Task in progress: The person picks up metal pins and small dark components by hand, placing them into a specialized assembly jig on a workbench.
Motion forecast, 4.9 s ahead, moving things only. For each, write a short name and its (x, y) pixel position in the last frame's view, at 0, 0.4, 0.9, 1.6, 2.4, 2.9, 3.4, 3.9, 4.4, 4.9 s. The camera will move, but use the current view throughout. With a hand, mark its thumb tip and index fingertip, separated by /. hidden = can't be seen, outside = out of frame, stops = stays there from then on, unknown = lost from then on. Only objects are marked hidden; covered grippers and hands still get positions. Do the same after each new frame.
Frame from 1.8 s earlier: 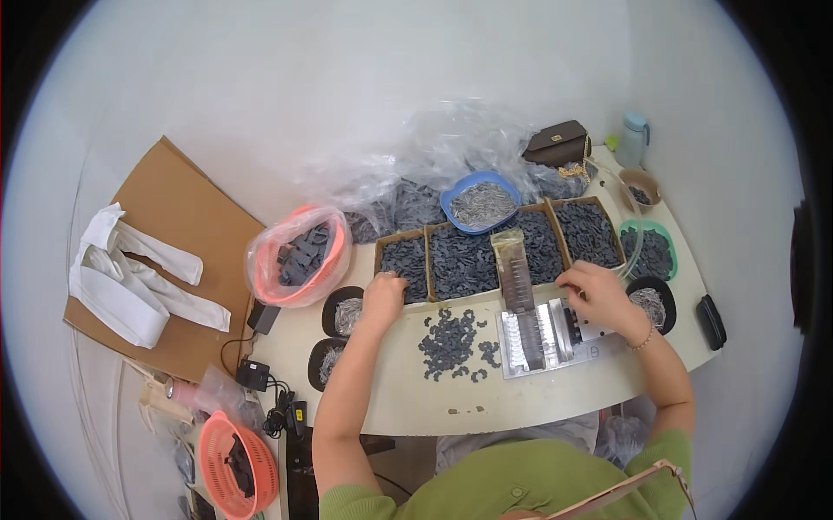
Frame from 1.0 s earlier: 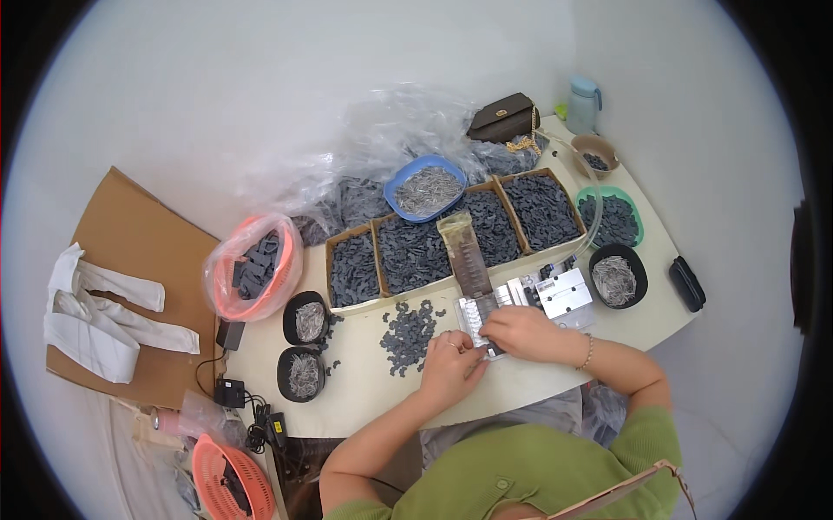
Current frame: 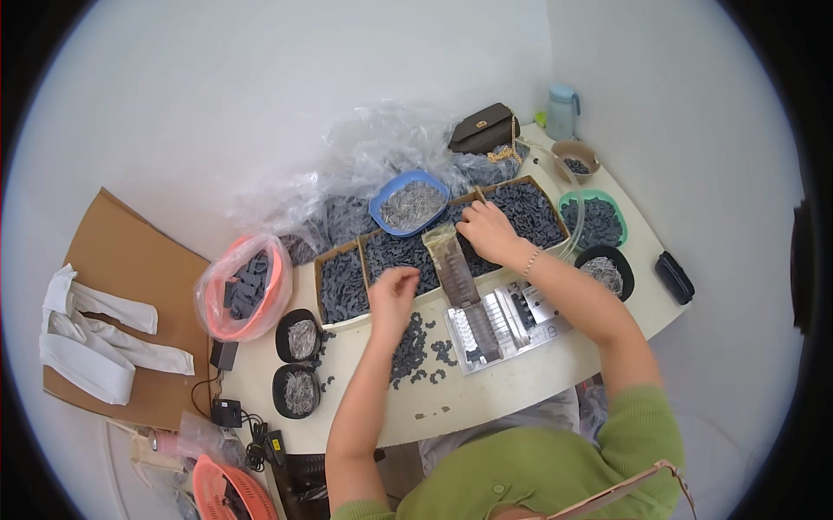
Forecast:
left hand: (416, 281)/(417, 274) (474, 352)/(469, 344) (441, 349)/(440, 338) (472, 349)/(469, 342) (428, 337)/(423, 331) (464, 344)/(467, 334) (425, 337)/(430, 324) (409, 325)/(411, 322) (453, 323)/(454, 315) (456, 340)/(463, 320)
right hand: (473, 233)/(465, 230) (474, 251)/(469, 247) (476, 353)/(481, 346) (481, 333)/(473, 323) (472, 319)/(466, 316) (477, 325)/(478, 318) (483, 342)/(477, 332) (438, 331)/(438, 325) (474, 356)/(467, 325) (587, 222)/(588, 217)

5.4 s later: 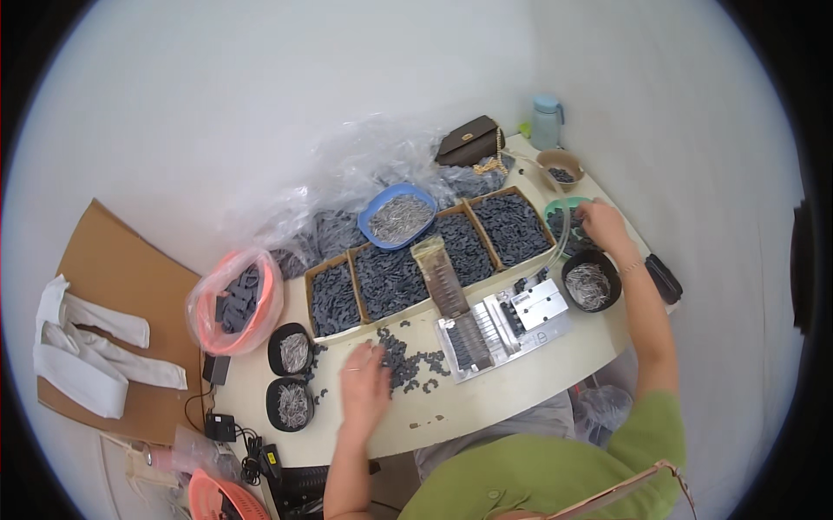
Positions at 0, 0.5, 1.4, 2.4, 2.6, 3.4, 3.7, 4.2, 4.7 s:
left hand: (381, 373)/(378, 350) (294, 397)/(290, 397) (428, 372)/(434, 363) (474, 377)/(456, 335) (428, 360)/(402, 324) (294, 345)/(293, 344) (349, 339)/(350, 336) (469, 366)/(476, 352) (450, 357)/(449, 333)
right hand: (583, 220)/(580, 216) (454, 329)/(456, 324) (474, 333)/(461, 322) (500, 338)/(496, 332) (487, 354)/(480, 351) (420, 226)/(416, 221) (419, 224)/(417, 220) (419, 212)/(419, 208) (468, 324)/(467, 317)

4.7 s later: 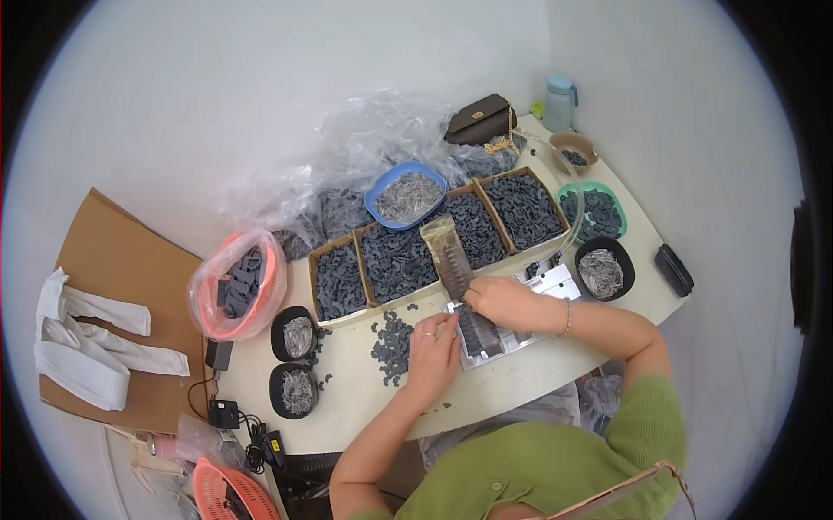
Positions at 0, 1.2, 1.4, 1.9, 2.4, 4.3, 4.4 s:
left hand: (459, 342)/(459, 318) (476, 346)/(463, 312) (476, 347)/(461, 312) (489, 355)/(470, 314) (490, 352)/(469, 310) (480, 355)/(459, 315) (478, 353)/(457, 313)
right hand: (479, 308)/(477, 301) (489, 320)/(480, 309) (490, 322)/(482, 308) (501, 322)/(485, 302) (504, 333)/(487, 309) (426, 185)/(430, 181) (426, 184)/(432, 179)

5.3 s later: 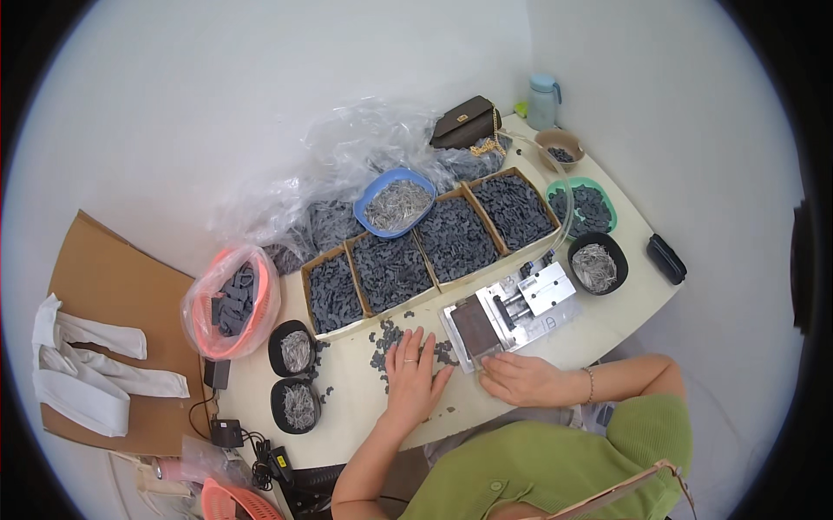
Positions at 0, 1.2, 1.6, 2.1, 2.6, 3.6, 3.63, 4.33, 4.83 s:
left hand: (448, 369)/(431, 337) (261, 284)/(254, 280) (344, 307)/(337, 301) (357, 298)/(356, 289) (478, 363)/(473, 354) (453, 326)/(452, 318) (458, 333)/(455, 324) (475, 369)/(471, 355) (406, 340)/(404, 333)
right hand: (497, 390)/(487, 376) (520, 241)/(516, 233) (520, 222)/(519, 219) (493, 304)/(480, 298) (489, 338)/(480, 334) (472, 219)/(468, 219) (470, 219)/(466, 218) (481, 336)/(475, 331) (489, 351)/(475, 343)

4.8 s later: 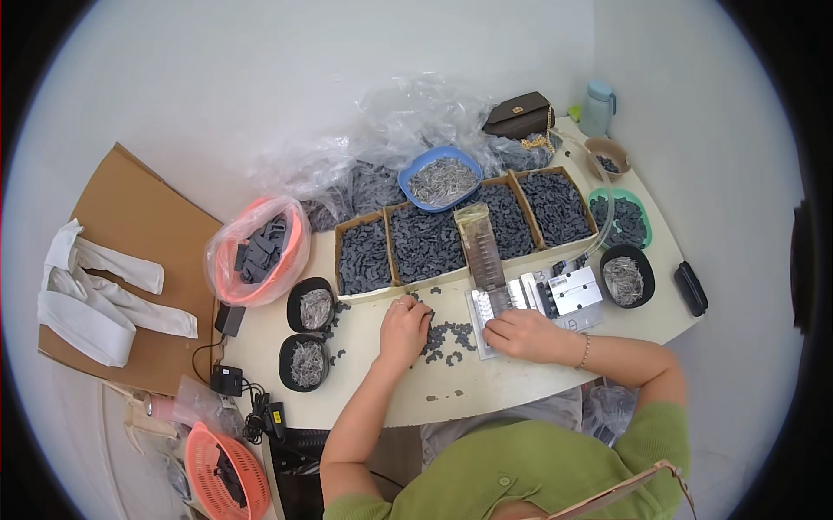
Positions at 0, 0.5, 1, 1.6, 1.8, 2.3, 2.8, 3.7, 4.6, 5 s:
left hand: (427, 317)/(426, 310) (486, 349)/(494, 327) (423, 318)/(427, 308) (465, 315)/(470, 306) (480, 325)/(487, 312) (473, 353)/(482, 336) (427, 332)/(427, 327) (482, 328)/(490, 310) (477, 306)/(479, 297) (482, 308)/(478, 301)
right hand: (507, 343)/(495, 331) (494, 298)/(479, 293) (449, 309)/(443, 302) (492, 335)/(491, 320) (502, 331)/(500, 317) (443, 317)/(436, 312) (535, 265)/(525, 258) (618, 233)/(616, 221) (617, 229)/(617, 223) (613, 225)/(613, 218)

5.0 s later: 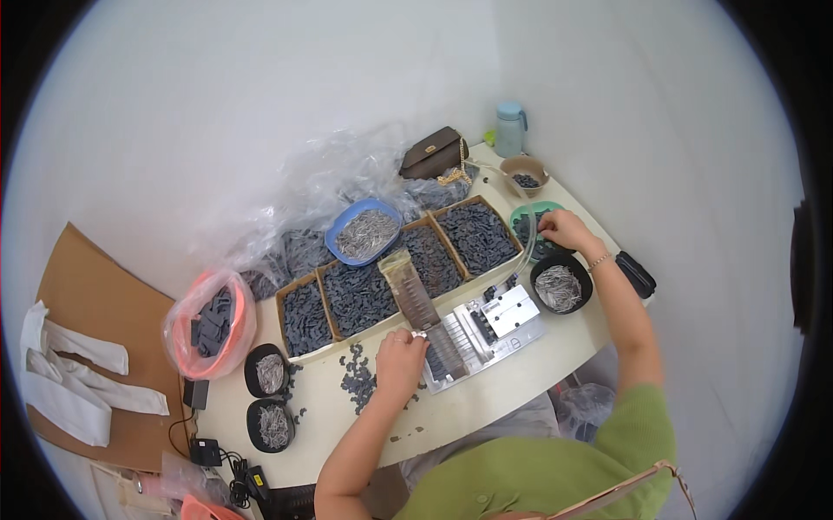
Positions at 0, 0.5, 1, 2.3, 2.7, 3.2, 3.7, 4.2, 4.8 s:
left hand: (426, 345)/(421, 340) (416, 378)/(410, 361) (284, 416)/(274, 409) (408, 390)/(403, 387) (448, 371)/(444, 367) (459, 392)/(443, 356) (400, 377)/(376, 351) (285, 372)/(274, 363) (272, 370)/(270, 370)
right hand: (544, 236)/(544, 230) (521, 251)/(514, 244) (431, 339)/(429, 332) (457, 332)/(454, 324) (560, 293)/(560, 289) (566, 279)/(563, 277) (463, 362)/(453, 357) (471, 383)/(457, 361) (389, 240)/(385, 236)

